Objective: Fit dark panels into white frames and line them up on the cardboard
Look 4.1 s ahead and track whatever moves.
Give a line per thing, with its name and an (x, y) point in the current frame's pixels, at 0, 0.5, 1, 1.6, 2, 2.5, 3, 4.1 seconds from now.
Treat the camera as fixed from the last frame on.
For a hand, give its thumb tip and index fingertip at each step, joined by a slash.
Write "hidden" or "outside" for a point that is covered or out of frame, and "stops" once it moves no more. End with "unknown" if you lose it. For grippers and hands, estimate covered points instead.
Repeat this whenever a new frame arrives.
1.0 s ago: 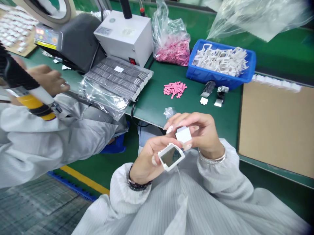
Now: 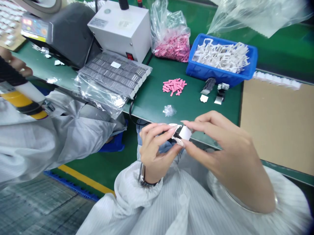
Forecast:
white frame with dark panel: (177, 133) (176, 132) (179, 134) (175, 133) (177, 134) (178, 135) (178, 137) (184, 151)
white backing plate: (185, 133) (179, 130) (180, 131) (176, 131) (178, 133) (179, 134) (178, 135) (184, 146)
left hand: (181, 140)/(177, 132) (178, 137)/(174, 130) (184, 138)/(175, 132) (180, 137)/(172, 128) (181, 136)/(174, 134) (180, 137)/(174, 135) (179, 148)/(174, 129) (183, 154)/(190, 144)
right hand: (187, 136)/(184, 129) (177, 135)/(175, 127) (173, 131)/(170, 131) (174, 128)/(164, 131) (178, 129)/(167, 135) (178, 134)/(166, 132) (190, 147)/(180, 129) (189, 147)/(185, 148)

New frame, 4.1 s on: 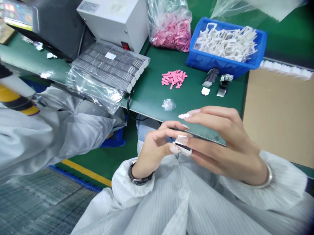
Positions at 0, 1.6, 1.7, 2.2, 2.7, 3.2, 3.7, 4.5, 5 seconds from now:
white frame with dark panel: (183, 146) (176, 125) (170, 119) (154, 120) (166, 124) (168, 122) (172, 123) stops
white backing plate: (183, 141) (176, 124) (170, 118) (154, 120) (167, 124) (169, 122) (172, 123) stops
small pink strip: hidden hidden hidden hidden hidden hidden hidden (179, 79) (183, 114)
right hand: (188, 142)/(184, 143) (184, 129)/(178, 133) (178, 128)/(175, 126) (176, 89)/(177, 89) (179, 91)/(183, 91) (179, 90)/(184, 90) (178, 82)/(179, 77) (179, 77)/(180, 79) (194, 109)/(190, 121)

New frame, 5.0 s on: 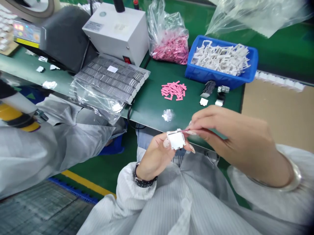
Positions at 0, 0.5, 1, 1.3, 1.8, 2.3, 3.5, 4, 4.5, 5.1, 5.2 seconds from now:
white frame with dark panel: (176, 140) (180, 138) (182, 142) (186, 145) (190, 145) (183, 132) (98, 154) (8, 192) (64, 154) (111, 123) (132, 119)
white backing plate: (176, 140) (181, 140) (182, 144) (186, 147) (190, 147) (184, 134) (99, 153) hidden hidden hidden hidden
piece of clear tape: hidden hidden hidden hidden hidden hidden hidden hidden hidden (128, 110) (142, 120)
left hand: (168, 138)/(188, 141) (175, 135)/(191, 143) (174, 139)/(193, 146) (182, 145)/(197, 155) (186, 144)/(198, 154) (180, 135)/(183, 119) (104, 163)/(100, 146) (6, 197)/outside unknown
right hand: (195, 127)/(192, 138) (193, 134)/(190, 145) (185, 135)/(188, 138) (183, 138)/(184, 135) (187, 138)/(181, 133) (196, 146)/(186, 134) (140, 97)/(141, 101) (6, 53)/(19, 63) (18, 53)/(31, 62) (126, 121)/(136, 129) (145, 123)/(149, 133)

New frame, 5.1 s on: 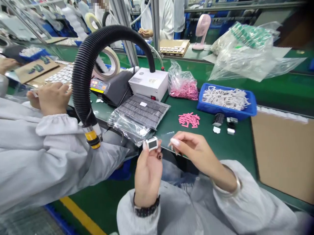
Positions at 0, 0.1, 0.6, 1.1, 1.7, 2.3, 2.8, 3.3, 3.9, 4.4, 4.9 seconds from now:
white frame with dark panel: (153, 144) (165, 141) (194, 139) (200, 142) (201, 141) (206, 143) (207, 144) (207, 144) (208, 143) (208, 142) (209, 141)
piece of clear tape: (170, 135) (180, 142) (202, 140) hidden hidden hidden hidden hidden hidden hidden hidden
left hand: (145, 139)/(150, 142) (160, 138)/(165, 139) (187, 138)/(193, 139) (192, 139)/(199, 141) (193, 139)/(199, 139) (199, 141)/(204, 141) stops
right hand: (171, 143)/(173, 149) (183, 145)/(184, 153) (209, 141)/(209, 150) (207, 140)/(210, 147) (208, 141)/(212, 147) (214, 142)/(217, 149) (214, 144)/(218, 149) (215, 143)/(219, 149) (216, 143)/(227, 148) (200, 142)/(198, 137) (203, 141)/(199, 135)

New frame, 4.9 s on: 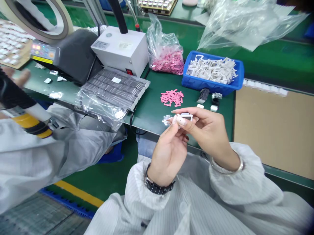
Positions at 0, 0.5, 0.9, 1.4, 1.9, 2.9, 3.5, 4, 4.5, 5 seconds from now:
white frame with dark panel: (185, 119) (187, 121) (231, 127) (266, 122) (298, 91) (293, 92) stops
dark glass panel: (214, 108) (214, 108) (214, 108) (214, 108) (214, 108) (214, 108) (214, 104) (216, 104) (211, 129) (213, 136)
left hand: (176, 120)/(182, 119) (180, 119)/(185, 118) (229, 129)/(235, 125) (247, 136)/(277, 119) (224, 138)/(230, 132) (223, 140)/(231, 135) (207, 140)/(218, 137) (202, 132)/(209, 128) (213, 138)/(213, 116) (219, 146)/(221, 129)
right hand: (176, 120)/(173, 114) (186, 116)/(178, 113) (227, 140)/(231, 116) (268, 120)/(258, 114) (295, 88)/(301, 89) (309, 67)/(308, 76) (213, 106)/(215, 102) (215, 106)/(216, 103) (219, 133)/(214, 127) (224, 140)/(224, 147)

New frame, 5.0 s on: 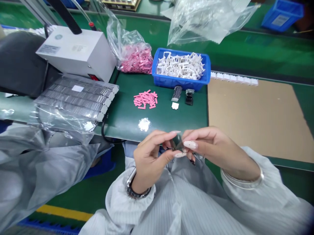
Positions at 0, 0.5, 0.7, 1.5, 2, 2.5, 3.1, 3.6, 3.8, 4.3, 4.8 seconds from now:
dark glass panel: (177, 142) (182, 145) (182, 145) (181, 146) (181, 144) (182, 144) (181, 144) (183, 144) (183, 144) (185, 149) (183, 149)
left hand: (183, 153)/(180, 134) (189, 155)/(187, 138) (190, 155)/(188, 138) (188, 155)/(186, 138) (187, 154)/(186, 138) (188, 154)/(188, 137) (187, 153)/(187, 137) (189, 154)/(191, 138) (188, 153)/(192, 139) (195, 163)/(194, 142) (194, 164)/(189, 142)
right hand: (185, 146)/(187, 152) (192, 153)/(191, 152) (191, 154)/(192, 153) (189, 154)/(192, 154) (188, 152)/(190, 154) (190, 152)/(192, 156) (188, 152)/(192, 155) (189, 150)/(191, 152) (190, 151)/(192, 152) (188, 154)/(190, 154) (185, 159)/(189, 157)

